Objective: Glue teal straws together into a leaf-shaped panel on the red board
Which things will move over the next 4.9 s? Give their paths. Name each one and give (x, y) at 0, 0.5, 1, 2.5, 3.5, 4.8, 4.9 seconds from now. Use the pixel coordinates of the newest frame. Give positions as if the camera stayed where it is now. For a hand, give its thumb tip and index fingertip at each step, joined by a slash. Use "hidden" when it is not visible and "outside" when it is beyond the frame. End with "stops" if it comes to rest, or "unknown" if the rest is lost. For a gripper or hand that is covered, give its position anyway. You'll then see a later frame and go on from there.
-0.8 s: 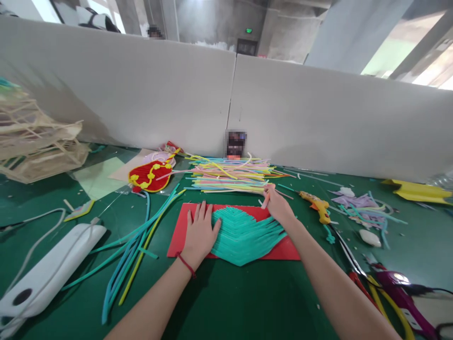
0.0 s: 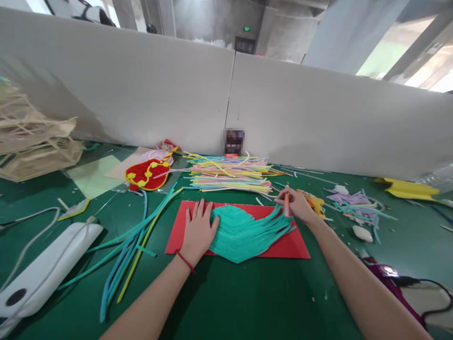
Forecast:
pink pen-shaped craft tool: (287, 201) (288, 204) (290, 203) (278, 231) (272, 230) (294, 218) (293, 218)
left hand: (216, 216)/(211, 203) (226, 217)/(225, 206) (262, 243)/(264, 225) (263, 243)/(265, 224) (263, 243)/(264, 224) (264, 246)/(265, 229) (264, 247)/(265, 229)
right hand: (274, 201)/(280, 198) (277, 196)/(284, 197) (282, 197)/(287, 197) (269, 221)/(264, 219) (268, 225)/(261, 209) (286, 215)/(287, 212) (287, 216)/(287, 212)

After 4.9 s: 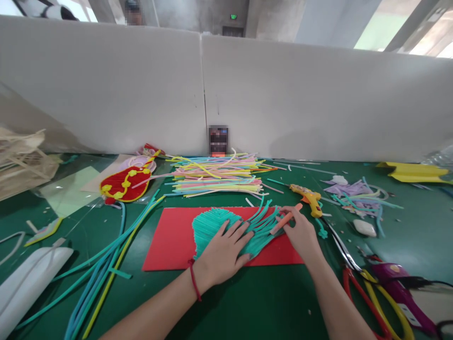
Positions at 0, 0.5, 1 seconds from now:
right hand: (278, 217)/(280, 212) (277, 216)/(280, 213) (288, 217)/(284, 214)

